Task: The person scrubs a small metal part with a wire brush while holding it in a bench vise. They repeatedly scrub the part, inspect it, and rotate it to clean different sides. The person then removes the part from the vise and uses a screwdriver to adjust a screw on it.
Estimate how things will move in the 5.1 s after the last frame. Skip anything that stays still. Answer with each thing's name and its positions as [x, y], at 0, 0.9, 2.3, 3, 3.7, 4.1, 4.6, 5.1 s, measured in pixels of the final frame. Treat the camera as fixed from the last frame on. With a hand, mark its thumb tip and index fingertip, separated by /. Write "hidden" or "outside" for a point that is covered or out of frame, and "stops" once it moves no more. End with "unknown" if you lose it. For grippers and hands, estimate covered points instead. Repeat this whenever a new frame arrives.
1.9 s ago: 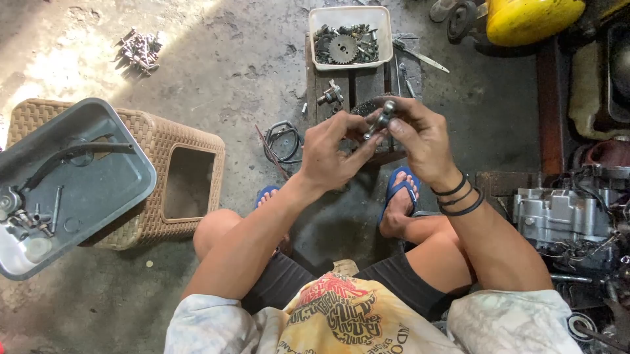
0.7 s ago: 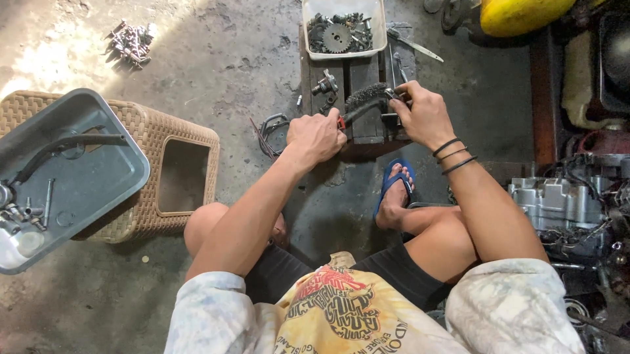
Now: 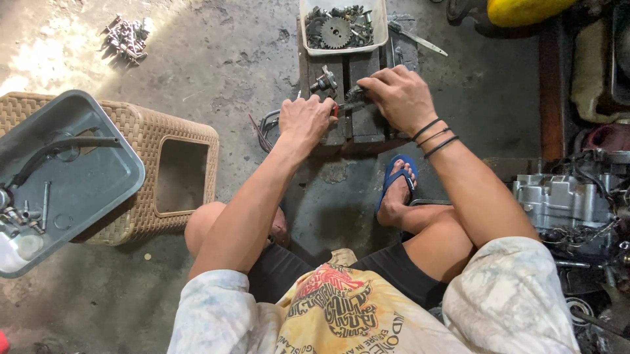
small metal rocker arm: [358, 88] [368, 89] [388, 90] [391, 78] [407, 85] [395, 86] [402, 85] [419, 96]
wire brush with red handle: [348, 102] [353, 101] [358, 98] [364, 98] stops
right hand: [371, 90]/[364, 83] [374, 88]/[368, 83] [387, 88]/[385, 87] [389, 81]/[389, 74] [412, 89]/[406, 89] [394, 91]/[392, 90] [403, 92]/[399, 90] [425, 96]/[418, 97]

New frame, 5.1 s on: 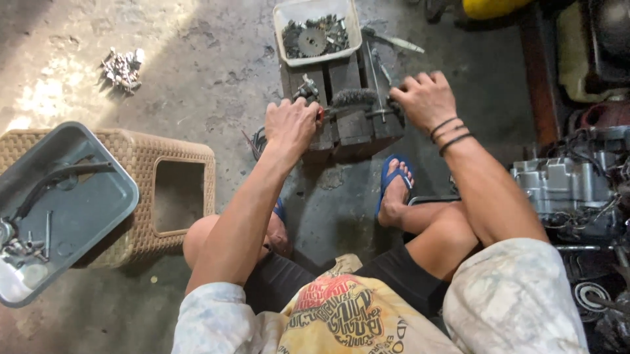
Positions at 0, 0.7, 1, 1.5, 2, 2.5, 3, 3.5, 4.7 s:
small metal rocker arm: [397, 93] [347, 90] [373, 80] [349, 90] [360, 89] [371, 83] [384, 80] [401, 81] [382, 136]
left hand: [308, 115]/[312, 116] [314, 119]/[309, 115] [315, 118]/[311, 114] [306, 113]/[311, 113] [316, 121]/[311, 116] [309, 114]/[314, 115] [314, 111]/[312, 115] [318, 124]/[308, 122] [306, 131]/[303, 126]
right hand: [402, 93]/[396, 95] [352, 91]/[349, 89] [377, 81]/[374, 77] [360, 88]/[349, 86] [367, 91]/[358, 87] [383, 85]/[372, 84] [383, 84]/[381, 84] [402, 86]/[400, 77] [391, 141]/[373, 128]

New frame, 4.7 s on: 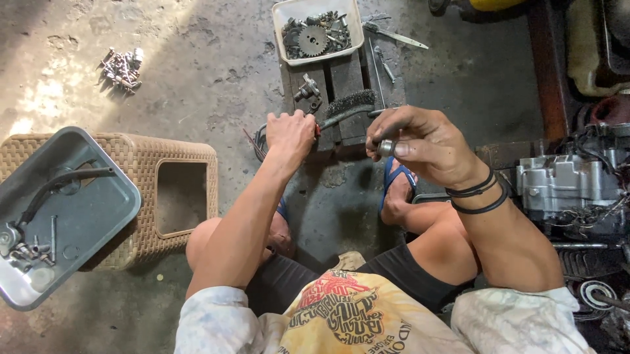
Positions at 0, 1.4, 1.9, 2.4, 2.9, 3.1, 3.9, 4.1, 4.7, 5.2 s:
small metal rocker arm: [387, 144] [384, 90] [366, 91] [367, 91] [369, 91] [397, 82] [406, 92] [362, 96] [386, 91] [397, 89]
left hand: [309, 131]/[306, 126] [303, 122]/[306, 124] [314, 121]/[311, 122] [316, 119]/[312, 122] [309, 124]/[315, 123] [312, 124]/[315, 121] [317, 121]/[316, 125] [315, 120]/[315, 124] [312, 126]/[317, 127] [309, 127]/[317, 127]
right hand: [396, 149]/[378, 136] [375, 93]/[380, 87] [357, 95]/[357, 85] [356, 97]/[355, 88] [358, 96]/[360, 92] [383, 85]/[390, 82] [398, 93]/[404, 89] [352, 101]/[357, 94] [374, 96]/[383, 94] [386, 93]/[392, 92]

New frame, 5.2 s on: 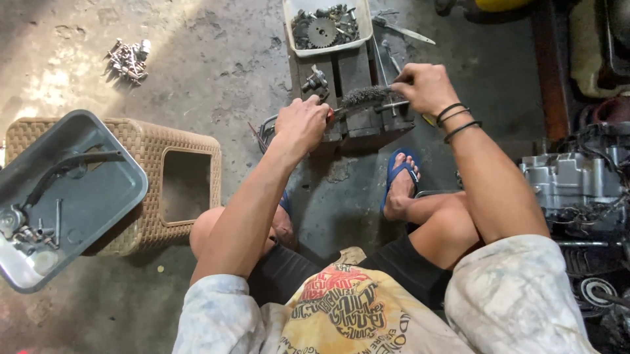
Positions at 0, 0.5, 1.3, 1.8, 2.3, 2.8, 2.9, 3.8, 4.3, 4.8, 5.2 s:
small metal rocker arm: [404, 82] [414, 83] [403, 82] [402, 81] [392, 80] [381, 89] [388, 87] [390, 85] [412, 81] [405, 78] [404, 77]
left hand: [316, 117]/[323, 117] [318, 119]/[325, 120] [317, 120]/[323, 122] [319, 119]/[322, 124] [318, 118]/[323, 122] [319, 118]/[323, 120] [317, 120]/[322, 121] [316, 127]/[321, 123] [322, 130]/[322, 122] stops
right hand: [392, 85]/[398, 84] [411, 83]/[417, 84] [395, 86]/[402, 85] [391, 85]/[397, 81] [381, 84]/[385, 78] [372, 95]/[375, 89] [379, 92]/[384, 86] [383, 90]/[387, 84] [405, 88]/[411, 83] [392, 87]/[399, 80] [393, 83]/[395, 76]

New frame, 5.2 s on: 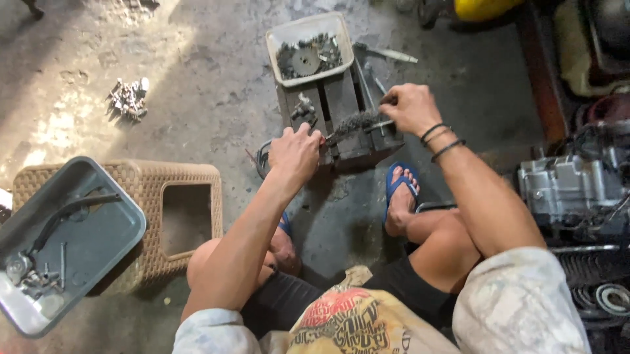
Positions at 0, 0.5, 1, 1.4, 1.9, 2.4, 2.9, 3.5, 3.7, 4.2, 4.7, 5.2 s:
small metal rocker arm: [389, 101] [375, 101] [365, 118] [367, 112] [394, 98] [385, 123] [386, 158] [393, 165] [386, 170] [381, 144] [372, 100] [372, 106]
right hand: [379, 108]/[381, 100] [361, 110]/[366, 101] [357, 122]/[360, 116] [359, 117]/[363, 110] [400, 92]/[395, 89] [393, 107]/[384, 106] [393, 129]/[373, 149] [396, 128]/[376, 158] [393, 160]/[379, 155] [392, 142]/[380, 132] [366, 101]/[365, 98] [362, 113]/[365, 103]

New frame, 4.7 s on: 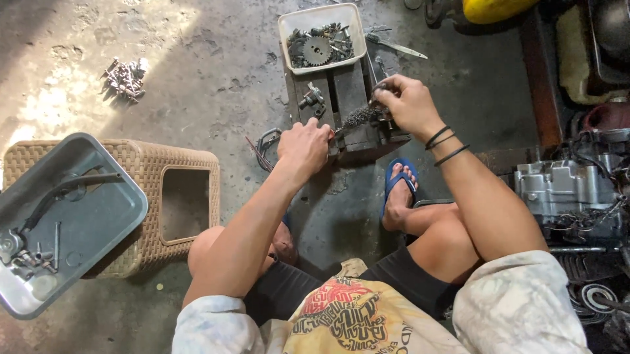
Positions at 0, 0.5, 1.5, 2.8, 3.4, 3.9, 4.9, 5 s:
small metal rocker arm: [384, 90] [383, 96] [371, 99] [363, 110] [391, 98] [370, 107] [392, 99] [373, 105]
right hand: [378, 91]/[377, 87] [372, 103]/[376, 93] [366, 108]/[368, 102] [364, 113]/[365, 105] [388, 105]/[393, 98] [369, 112]/[371, 103] [389, 105]/[392, 96] [371, 112]/[371, 104]

